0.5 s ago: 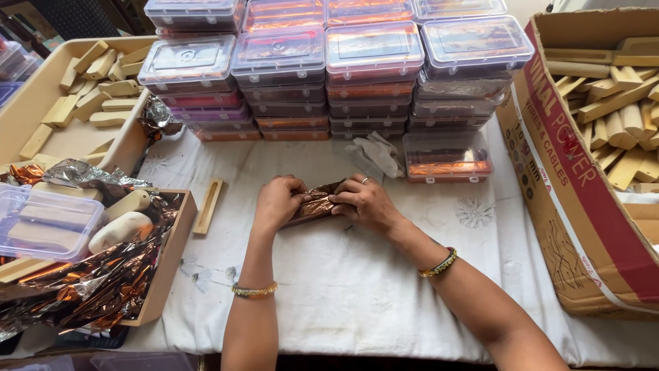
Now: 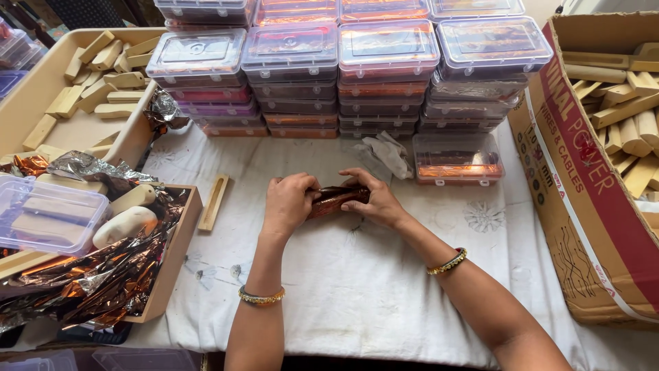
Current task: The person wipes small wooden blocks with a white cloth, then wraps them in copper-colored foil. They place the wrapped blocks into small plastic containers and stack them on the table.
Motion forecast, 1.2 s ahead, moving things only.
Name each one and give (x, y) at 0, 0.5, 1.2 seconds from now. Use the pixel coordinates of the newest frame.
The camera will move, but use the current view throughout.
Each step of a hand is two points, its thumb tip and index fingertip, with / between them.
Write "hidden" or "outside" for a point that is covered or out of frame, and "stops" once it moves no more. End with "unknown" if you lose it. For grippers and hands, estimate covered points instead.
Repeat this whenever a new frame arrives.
right hand: (340, 209)/(339, 175) (341, 203)/(338, 191) (343, 205)/(336, 191)

